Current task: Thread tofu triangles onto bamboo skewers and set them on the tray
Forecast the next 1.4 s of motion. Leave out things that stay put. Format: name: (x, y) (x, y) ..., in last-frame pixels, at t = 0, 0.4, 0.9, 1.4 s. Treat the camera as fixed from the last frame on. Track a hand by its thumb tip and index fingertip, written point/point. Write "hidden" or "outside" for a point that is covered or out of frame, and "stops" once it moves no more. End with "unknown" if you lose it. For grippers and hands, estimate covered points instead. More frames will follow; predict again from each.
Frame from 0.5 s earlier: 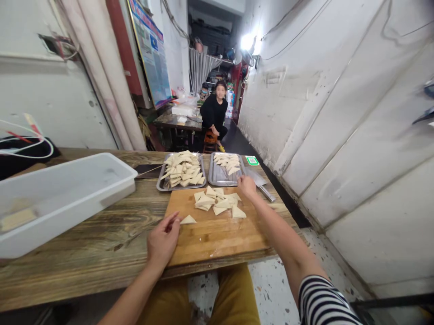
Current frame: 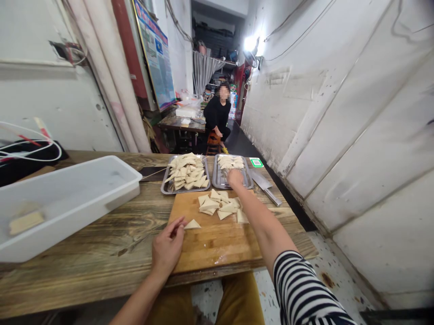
thin bamboo skewer: hidden hidden (269, 209) (270, 224)
left hand: (183, 225)/(183, 217) (183, 225)/(183, 218) (196, 226)/(192, 219) (196, 228)/(195, 224)
right hand: (227, 175)/(231, 174) (223, 175)/(227, 173) (270, 209)/(273, 213) (277, 229)/(278, 234)

